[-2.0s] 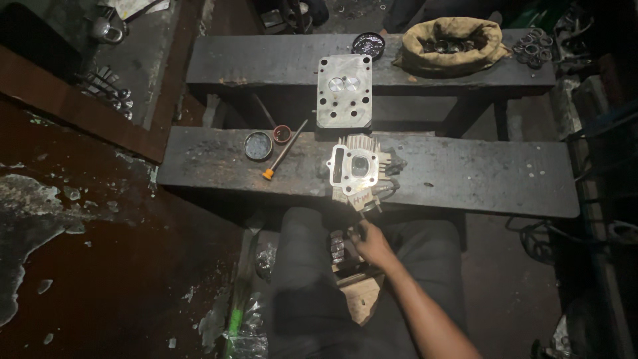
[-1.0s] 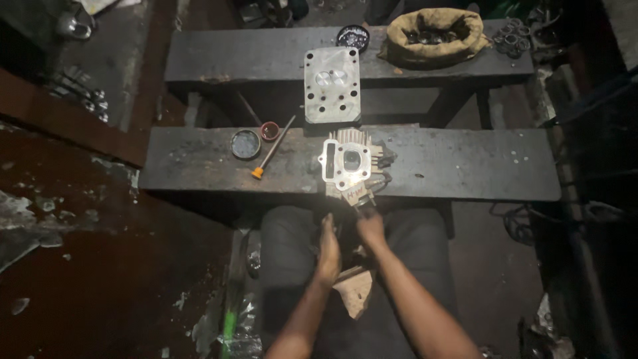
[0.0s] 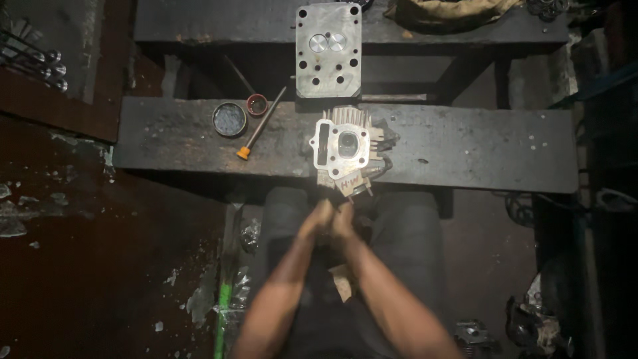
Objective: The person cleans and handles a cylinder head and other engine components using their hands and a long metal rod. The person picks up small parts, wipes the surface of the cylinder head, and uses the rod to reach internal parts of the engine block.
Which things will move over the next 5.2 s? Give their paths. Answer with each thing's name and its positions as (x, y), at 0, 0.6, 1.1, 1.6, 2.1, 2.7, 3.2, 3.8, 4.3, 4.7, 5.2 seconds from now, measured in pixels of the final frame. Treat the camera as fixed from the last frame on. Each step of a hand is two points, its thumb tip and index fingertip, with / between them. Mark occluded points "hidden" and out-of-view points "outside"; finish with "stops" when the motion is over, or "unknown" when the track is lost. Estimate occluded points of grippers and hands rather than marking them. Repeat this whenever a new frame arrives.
long thin metal rod: (348, 224) (343, 231) (353, 211) (351, 238) (343, 239) (338, 226) (335, 223) (341, 227) hidden hidden hidden
left hand: (340, 199)/(348, 200) (339, 237)/(340, 237) (330, 223)/(328, 219) (318, 211)/(315, 207) (371, 188)/(352, 151) (366, 194)/(358, 154) (367, 196)/(356, 158) (367, 194)/(359, 155) (332, 196)/(342, 196) (335, 195)/(343, 198) (332, 200)/(340, 205)
right hand: (342, 185)/(338, 179) (350, 201)/(346, 190) (374, 198)/(373, 192) (352, 197)/(350, 188) (341, 200)/(340, 182) (344, 191)/(342, 175) (341, 195)/(343, 180) (353, 184)/(348, 184) (341, 193)/(330, 191) (339, 188)/(338, 181) (340, 182)/(345, 173)

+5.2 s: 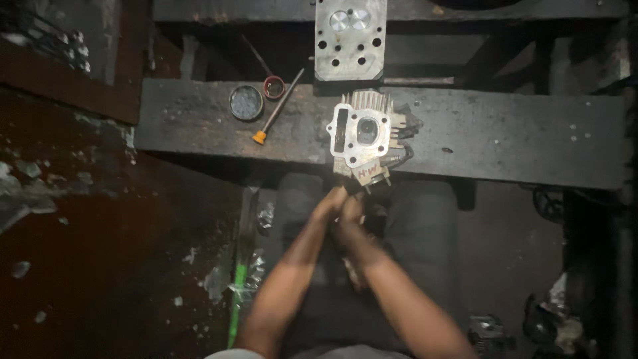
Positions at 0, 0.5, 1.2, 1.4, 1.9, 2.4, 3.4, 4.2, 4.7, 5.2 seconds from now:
left hand: (352, 187)/(360, 193) (358, 189)/(367, 195) (355, 188)/(364, 193) (354, 196)/(363, 201) (354, 200)/(368, 203) (353, 191)/(362, 194) (356, 199)/(363, 197) (352, 189)/(362, 195) (355, 181)/(360, 188) (355, 180)/(361, 187)
right hand: (361, 169)/(366, 160) (357, 174)/(359, 164) (354, 179)/(356, 169) (361, 160)/(363, 152) (357, 171)/(359, 163) (348, 188)/(348, 179) (338, 190)/(344, 176) (356, 179)/(356, 171) (348, 192)/(349, 182) (344, 199)/(346, 187)

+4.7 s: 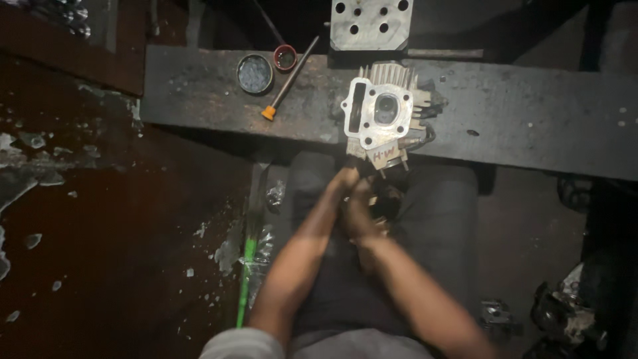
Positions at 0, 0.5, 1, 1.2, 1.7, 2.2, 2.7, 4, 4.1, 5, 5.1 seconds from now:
long thin metal rod: hidden hidden hidden (379, 187) (362, 194) hidden hidden (364, 197) (361, 198) (376, 204) (375, 202)
left hand: (365, 158)/(370, 166) (365, 158)/(370, 165) (362, 161)/(368, 168) (364, 173)/(370, 180) (358, 171)/(365, 177) (357, 163)/(365, 169) (358, 164)/(367, 170) (363, 176)/(373, 182) (360, 176)/(368, 182) (415, 165)/(400, 114) (419, 162)/(405, 110)
right hand: (357, 169)/(358, 159) (352, 177)/(355, 165) (354, 171)/(359, 157) (378, 136)/(383, 126) (362, 154)/(369, 142) (349, 174)/(356, 158) (344, 183)/(353, 165) (363, 163)/(366, 153) (363, 164)/(360, 158) (375, 171)/(375, 154) (375, 172)/(376, 151)

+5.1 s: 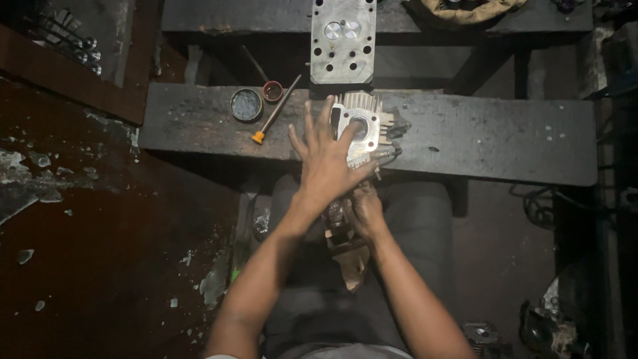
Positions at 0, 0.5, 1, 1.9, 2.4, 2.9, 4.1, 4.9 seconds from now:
long thin metal rod: (350, 214) (352, 213) (353, 209) (355, 203) (359, 186) (364, 195) (365, 186) (365, 186)
left hand: (374, 166)/(359, 127) (376, 173)/(362, 133) (373, 173)/(362, 142) (372, 172)/(363, 131) (256, 130)/(228, 110) (250, 148)/(236, 107) (250, 140)/(228, 100) (358, 164)/(351, 138)
right hand: (348, 188)/(348, 171) (350, 179)/(353, 161) (353, 179)/(350, 164) (360, 168)/(355, 168) (351, 192)/(361, 183) (347, 197)/(359, 188) (351, 192)/(357, 186) (353, 189)/(355, 181)

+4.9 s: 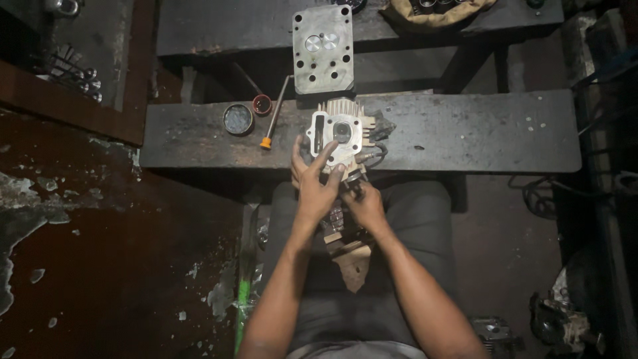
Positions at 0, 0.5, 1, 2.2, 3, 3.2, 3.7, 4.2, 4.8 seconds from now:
long thin metal rod: (357, 191) (356, 193) (352, 188) (356, 193) (352, 205) stops
left hand: (343, 170)/(335, 145) (343, 172)/(337, 134) (345, 170)/(332, 142) (311, 150)/(312, 139) (344, 200)/(341, 194) (344, 202)/(342, 197) (342, 199)/(345, 192) (349, 196)/(348, 196) (348, 197)/(345, 196)
right hand: (345, 194)/(347, 187) (346, 197)/(346, 185) (344, 196)/(355, 174) (347, 200)/(357, 181) (346, 211)/(352, 198) (347, 222)/(350, 212) (347, 215)/(350, 207) (351, 214)/(351, 203) (351, 207)/(355, 203)

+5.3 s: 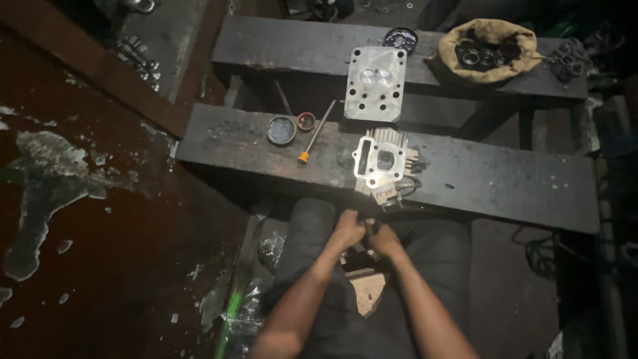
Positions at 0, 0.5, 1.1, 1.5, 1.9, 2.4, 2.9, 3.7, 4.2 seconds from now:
long thin metal rod: (368, 225) (374, 226) (367, 225) (366, 225) (365, 224) (367, 223) (364, 224) (360, 223) (361, 245)
left hand: (370, 219)/(366, 216) (347, 216)/(342, 200) (343, 212)/(341, 200) (344, 210)/(343, 200) (341, 198)/(343, 203) (340, 199)/(342, 202) (364, 220)/(358, 218) (347, 211)/(346, 201) (335, 200)/(336, 200)
right hand: (367, 227)/(371, 226) (367, 227)/(375, 219) (364, 224)/(372, 226) (361, 222)/(372, 225) (356, 224)/(372, 227) (368, 224)/(370, 222) (361, 233)/(367, 225) (395, 208)/(401, 201) (374, 220)/(378, 208)

